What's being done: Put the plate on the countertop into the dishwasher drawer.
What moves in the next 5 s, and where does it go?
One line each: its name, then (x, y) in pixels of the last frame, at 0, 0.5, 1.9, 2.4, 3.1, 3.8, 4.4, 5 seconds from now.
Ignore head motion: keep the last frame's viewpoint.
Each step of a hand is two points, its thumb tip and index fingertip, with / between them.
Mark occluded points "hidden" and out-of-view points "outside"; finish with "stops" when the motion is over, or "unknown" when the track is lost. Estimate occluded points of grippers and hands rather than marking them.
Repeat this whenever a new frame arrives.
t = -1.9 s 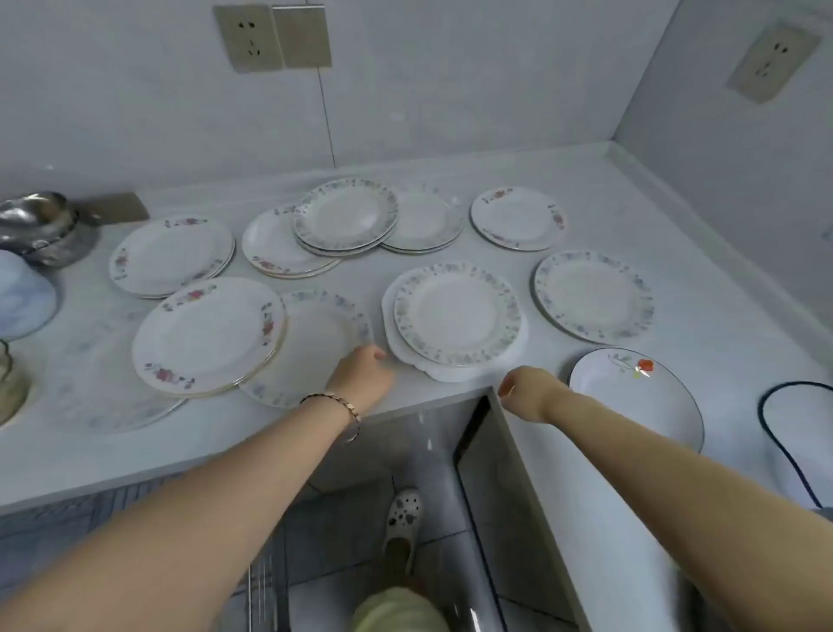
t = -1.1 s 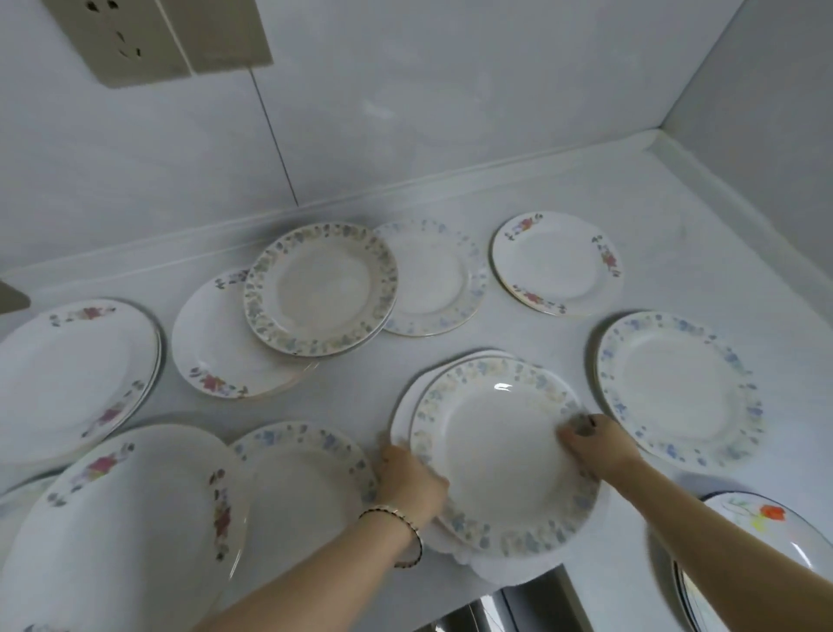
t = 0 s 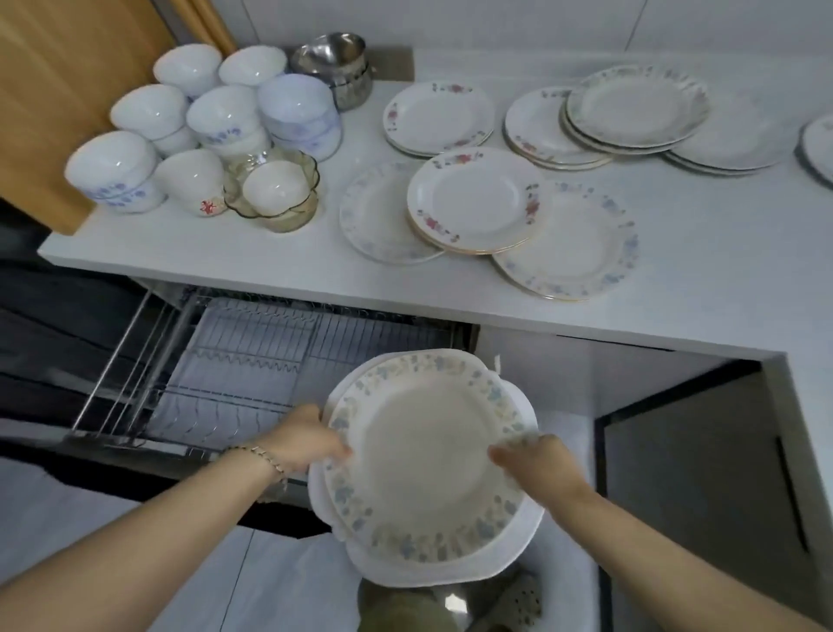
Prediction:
stack of floral and white scalloped plates: (427, 459) (343, 393) (371, 412) stops
large gold-rimmed pink floral plates: (476, 199) (476, 199) (476, 199) (476, 200) (412, 283) (363, 382) (385, 366) (357, 332)
left hand: (354, 462)/(347, 437) (301, 388)/(299, 373) (365, 340)/(374, 339) (418, 202)/(407, 200) (348, 326)/(348, 292) (314, 386)/(319, 380) (339, 366)/(339, 355) (346, 300)/(357, 302)
right hand: (490, 445)/(509, 454) (384, 401)/(407, 413) (398, 366)/(401, 359) (530, 203)/(554, 207) (474, 282)/(481, 293) (407, 388)/(403, 404) (425, 390)/(432, 390) (371, 343)/(373, 341)

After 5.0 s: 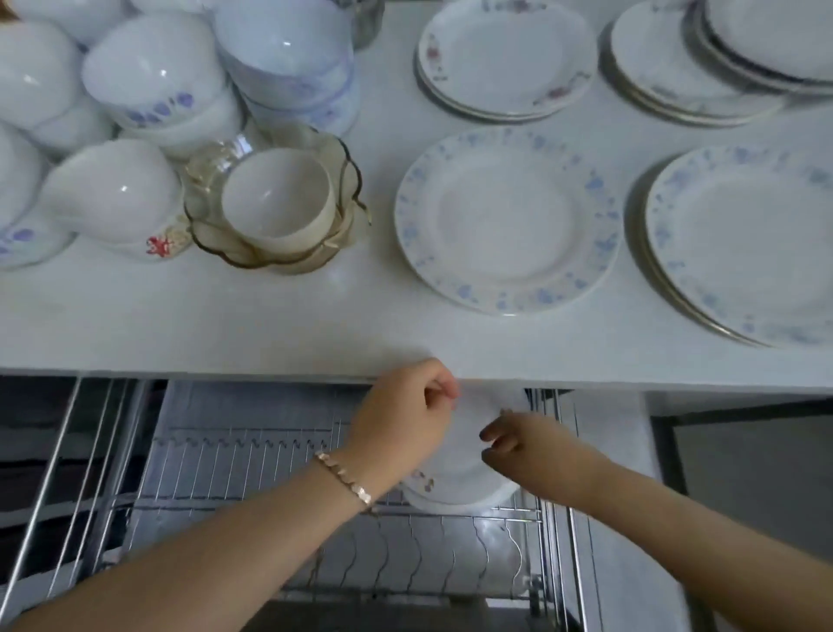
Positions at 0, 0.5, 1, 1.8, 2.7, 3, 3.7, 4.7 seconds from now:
blue floral plate: (508, 219) (498, 228) (506, 272) (438, 511) (455, 430) (463, 441) (463, 441) hidden
stack of blue floral plates: (752, 244) (752, 244) (752, 244) (752, 244) (752, 244) (752, 244) (733, 258) (538, 497)
left hand: (438, 388)/(459, 392) (437, 248)/(403, 238) (412, 308)/(410, 296) (365, 524)/(364, 502) (391, 437)/(382, 391) (448, 444)/(453, 431) (665, 266)/(657, 246) (438, 536)/(411, 456)
right hand: (481, 446)/(472, 433) (584, 198)/(595, 188) (593, 258)/(625, 227) (491, 517)/(511, 488) (518, 455)/(518, 427) (502, 459)/(515, 426) outside (632, 505)/(656, 477)

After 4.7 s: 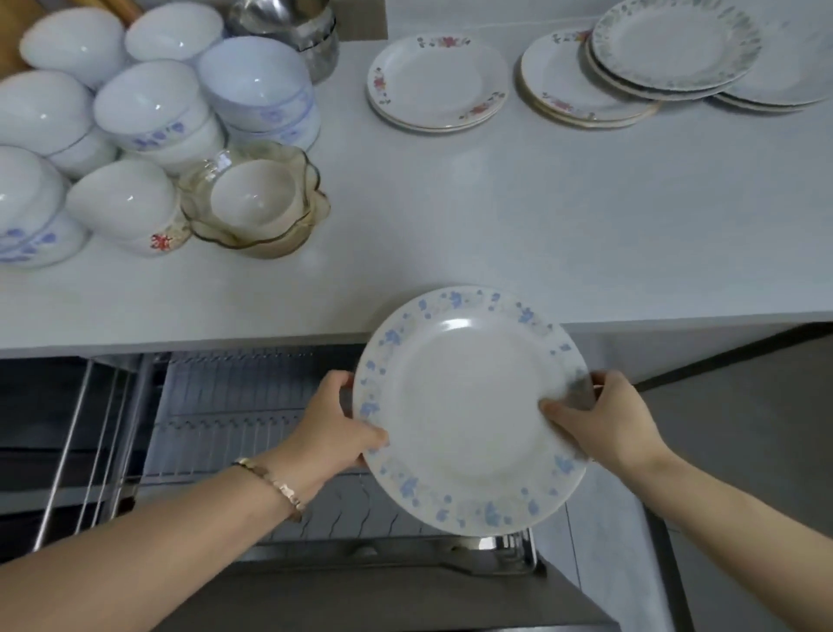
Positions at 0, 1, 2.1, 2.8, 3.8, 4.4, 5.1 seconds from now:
stack of blue floral plates: (471, 409) (423, 393) (422, 378) stops
pair of plates with dense floral rims: (674, 44) (674, 44) (674, 44) (674, 44) (663, 64) (755, 94) (689, 431)
left hand: (391, 436)/(369, 381) (357, 391)/(355, 373) (397, 410)/(402, 428) (820, 205)/outside (602, 61)/(589, 79) (669, 99)/(679, 92) (583, 449)/(578, 437)
right hand: (538, 405)/(561, 389) (475, 410)/(483, 393) (493, 434)/(497, 439) outside (725, 39)/(733, 59) outside/(830, 92) (785, 409)/(767, 404)

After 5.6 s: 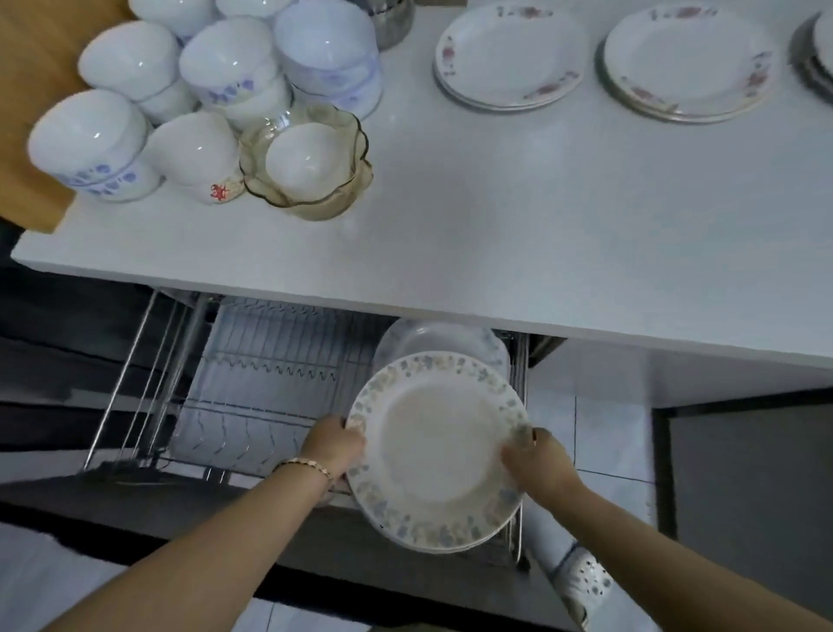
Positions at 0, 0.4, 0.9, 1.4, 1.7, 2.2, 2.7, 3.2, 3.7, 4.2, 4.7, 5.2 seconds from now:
pair of plates with dense floral rims: (439, 450) (432, 382) (433, 369) (443, 364) (443, 364) (443, 364) (443, 364) (443, 364) (443, 364) (443, 364) (443, 364) hidden
blue floral plate: outside outside outside outside outside outside outside outside outside (743, 449) (435, 465) (436, 386)
left hand: (357, 435)/(367, 443) (374, 365)/(368, 367) (385, 366)/(380, 343) (409, 378)/(411, 364) (612, 395)/(610, 406) outside outside outside outside (633, 478)/(630, 455) (346, 462)/(356, 457) (372, 370)/(370, 371)
right hand: (504, 446)/(515, 439) (491, 405)/(496, 392) (484, 404)/(492, 390) (481, 419)/(489, 407) (704, 460)/(686, 448) outside outside outside outside outside (493, 469)/(519, 459) (481, 411)/(498, 397)

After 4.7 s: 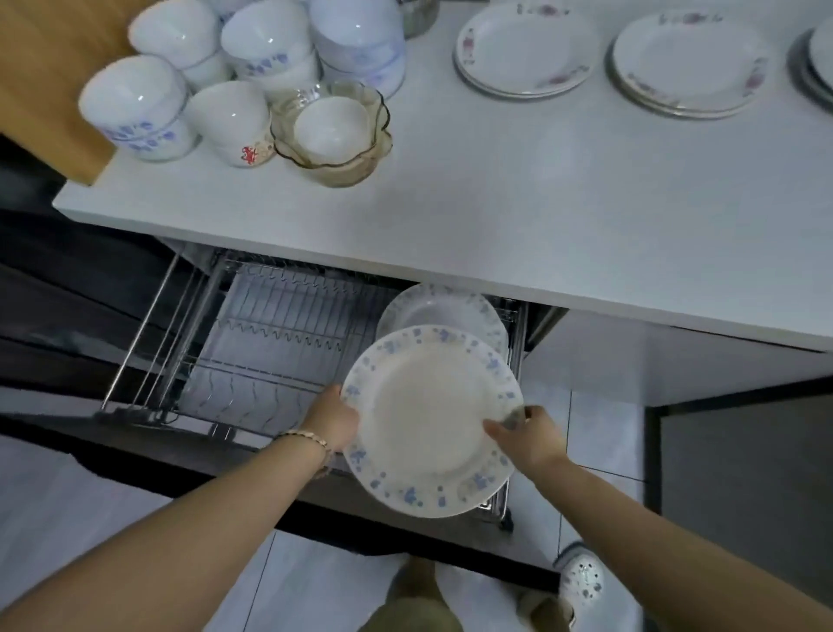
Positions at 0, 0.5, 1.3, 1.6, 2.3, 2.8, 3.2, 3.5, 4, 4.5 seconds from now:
blue floral plate: (431, 420) (435, 355) (440, 338) (449, 331) stops
small pink floral plate: outside outside outside outside outside outside outside outside (797, 321) (453, 418)
left hand: (349, 408)/(358, 407) (377, 338)/(375, 341) (388, 358)/(370, 339) (509, 359)/(511, 364) outside outside outside outside (778, 408)/(755, 353) (411, 474)/(387, 440)
right hand: (485, 423)/(510, 420) (478, 381)/(495, 371) (487, 376)/(501, 359) (579, 394)/(575, 385) outside outside outside outside outside (501, 495)/(510, 460)

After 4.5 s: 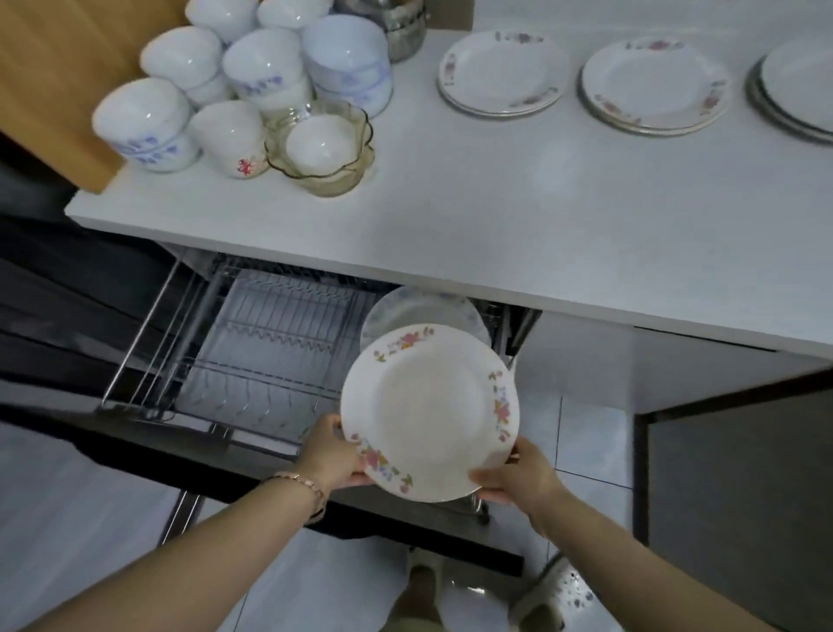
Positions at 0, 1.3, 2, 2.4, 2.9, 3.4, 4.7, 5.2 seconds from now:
small pink floral plate: (429, 412) (413, 341) (413, 341) (413, 341) (413, 341) (413, 341) hidden hidden
dark-rimmed plates with orange flowers: outside outside outside outside outside (458, 347) (424, 335) (434, 320)
left hand: (385, 459)/(365, 429) (382, 368)/(376, 355) outside outside outside (388, 339)/(393, 357) (381, 328)/(370, 322) (470, 338)/(482, 348)
right hand: (468, 480)/(480, 450) (455, 411)/(469, 408) outside outside outside (518, 347)/(512, 344) (477, 355)/(474, 342) (570, 370)/(570, 381)

